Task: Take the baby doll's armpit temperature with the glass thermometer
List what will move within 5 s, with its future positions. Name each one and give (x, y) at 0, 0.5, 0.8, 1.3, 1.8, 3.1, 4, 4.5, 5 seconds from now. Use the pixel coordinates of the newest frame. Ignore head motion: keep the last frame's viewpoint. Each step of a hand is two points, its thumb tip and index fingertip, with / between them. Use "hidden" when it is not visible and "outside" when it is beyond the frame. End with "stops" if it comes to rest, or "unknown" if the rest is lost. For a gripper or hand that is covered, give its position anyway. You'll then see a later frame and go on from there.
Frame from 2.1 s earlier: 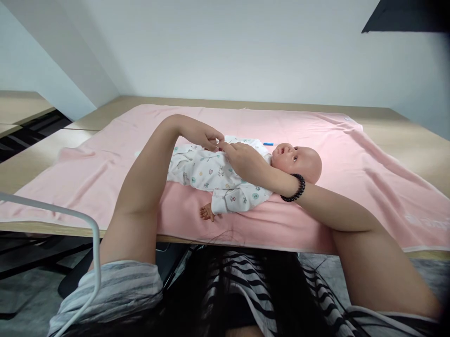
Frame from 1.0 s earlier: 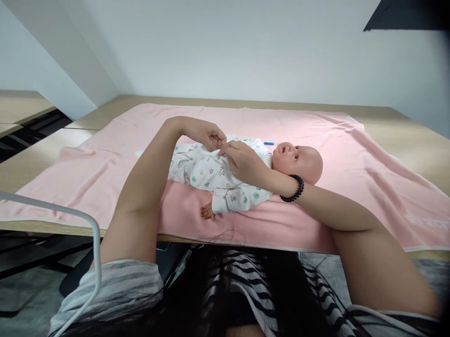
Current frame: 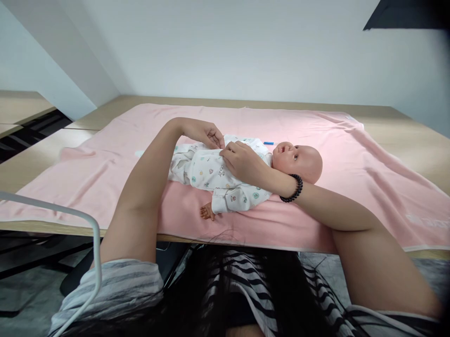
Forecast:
left hand: (219, 153)/(222, 154) (218, 155)/(223, 154) (218, 156)/(219, 155) (219, 157)/(217, 156) (218, 160)/(210, 155) (208, 158)/(199, 151) (224, 164)/(232, 150) (217, 160)/(222, 136) (207, 163)/(218, 141)
right hand: (227, 157)/(223, 159) (227, 157)/(222, 159) (229, 155)/(224, 155) (230, 157)/(222, 149) (230, 160)/(223, 162) (269, 150)/(269, 158) (259, 157)/(247, 156) (287, 130)/(282, 125) (293, 147)/(289, 144)

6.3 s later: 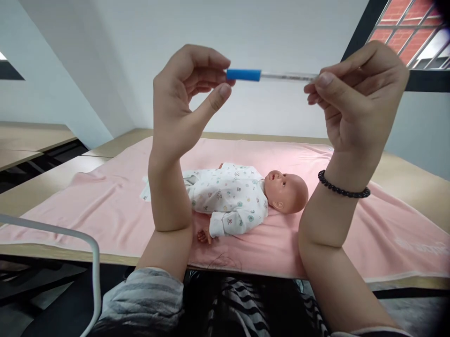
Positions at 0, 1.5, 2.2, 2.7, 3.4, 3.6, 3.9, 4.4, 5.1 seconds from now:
glass thermometer with blue cap: (273, 76) (270, 104) (261, 105) (265, 109) (258, 111) (261, 112) (259, 108) (263, 99) (259, 100)
left hand: (239, 117)/(231, 62) (223, 101)/(226, 99) (225, 100)/(225, 99) (224, 99)/(224, 94) (228, 123)/(225, 117) (231, 128)/(227, 123) (229, 127)/(222, 115) (222, 121)/(224, 100) (217, 101)/(223, 105)

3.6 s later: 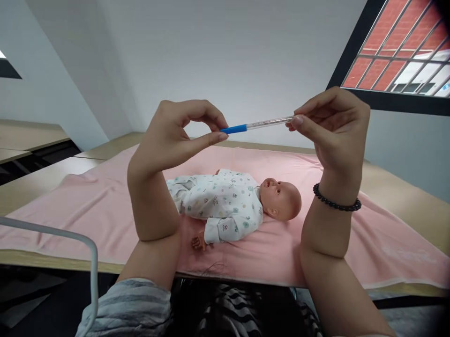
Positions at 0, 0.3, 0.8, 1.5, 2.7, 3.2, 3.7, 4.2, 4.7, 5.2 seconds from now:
glass thermometer with blue cap: (258, 124) (257, 121) (261, 113) (258, 114) (271, 96) (280, 109) (356, 105) (260, 121) (259, 120) (248, 122)
left hand: (231, 137)/(227, 132) (229, 136)/(224, 125) (223, 131)/(226, 112) (219, 113)/(225, 117) (136, 53)/(100, 86) (132, 56)/(125, 91) (147, 63)/(166, 79) (224, 129)/(220, 116) (231, 133)/(231, 124) (222, 130)/(218, 113)
right hand: (290, 121)/(301, 113) (288, 120)/(302, 111) (293, 116)/(303, 109) (293, 112)/(302, 113) (304, 108)/(311, 107) (319, 106)/(331, 108) (324, 107)/(333, 108) (287, 117)/(297, 115) (283, 117)/(294, 117) (277, 127)/(283, 123)

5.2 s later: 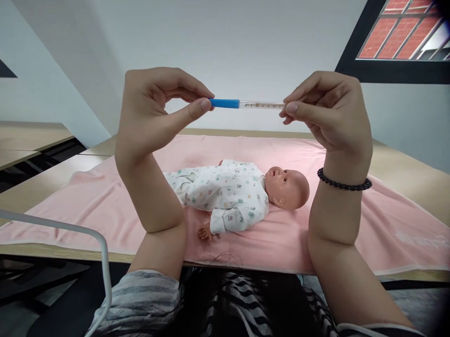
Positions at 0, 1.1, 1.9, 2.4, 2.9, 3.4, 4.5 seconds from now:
glass thermometer with blue cap: (248, 104) (255, 99) (273, 80) (256, 81) (355, 23) (283, 67) (385, 73)
left hand: (219, 115)/(214, 95) (224, 92)/(217, 99) (234, 121)/(228, 90) (216, 96)/(217, 79) (172, 44)/(189, 66) (148, 31)/(174, 73) (144, 39)/(167, 88)
right hand: (282, 109)/(290, 103) (299, 88)/(303, 91) (322, 53)/(329, 72) (301, 75)/(314, 76) (326, 67)/(334, 69) (310, 86)/(317, 90) (348, 75)/(368, 86)

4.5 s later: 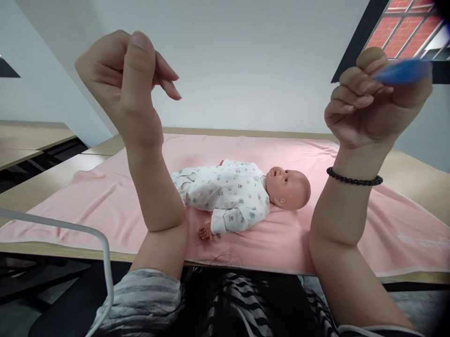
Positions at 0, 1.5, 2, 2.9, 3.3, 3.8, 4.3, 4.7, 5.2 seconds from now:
glass thermometer with blue cap: (390, 73) (268, 113) (265, 104) (291, 119) (266, 120) (277, 110) (275, 109) (354, 42) (323, 79)
left hand: (148, 38)/(170, 87) (143, 37)/(173, 72) (144, 43)/(175, 74) (155, 49)/(176, 77) (156, 48)/(177, 80) (154, 50)/(181, 79) (158, 47)/(180, 81) (156, 52)/(180, 80) (154, 50)/(180, 81)
right hand: (352, 75)/(373, 86) (309, 98)/(325, 98) (305, 94)/(321, 92) (310, 106)/(323, 105) (298, 111)/(314, 108) (305, 99)/(327, 100) (312, 96)/(338, 95) (333, 82)/(347, 90) (336, 83)/(350, 91)

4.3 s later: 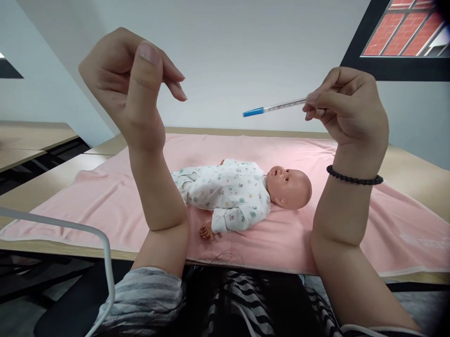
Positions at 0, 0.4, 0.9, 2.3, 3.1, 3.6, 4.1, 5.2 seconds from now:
glass thermometer with blue cap: (275, 108) (355, 38) (323, 76) (286, 74) (346, 36) (382, 34) (417, 46) (282, 81)
left hand: (155, 45)/(178, 80) (153, 50)/(179, 79) (151, 48)/(179, 80) (157, 49)/(179, 78) (148, 48)/(180, 80) (154, 53)/(182, 82) (154, 50)/(183, 81) (161, 55)/(188, 83)
right hand: (313, 94)/(339, 92) (334, 80)/(348, 87) (336, 81)/(351, 88) (339, 79)/(367, 89) (335, 86)/(356, 88) (355, 76)/(372, 82) (352, 66)/(372, 83) (336, 73)/(358, 81)

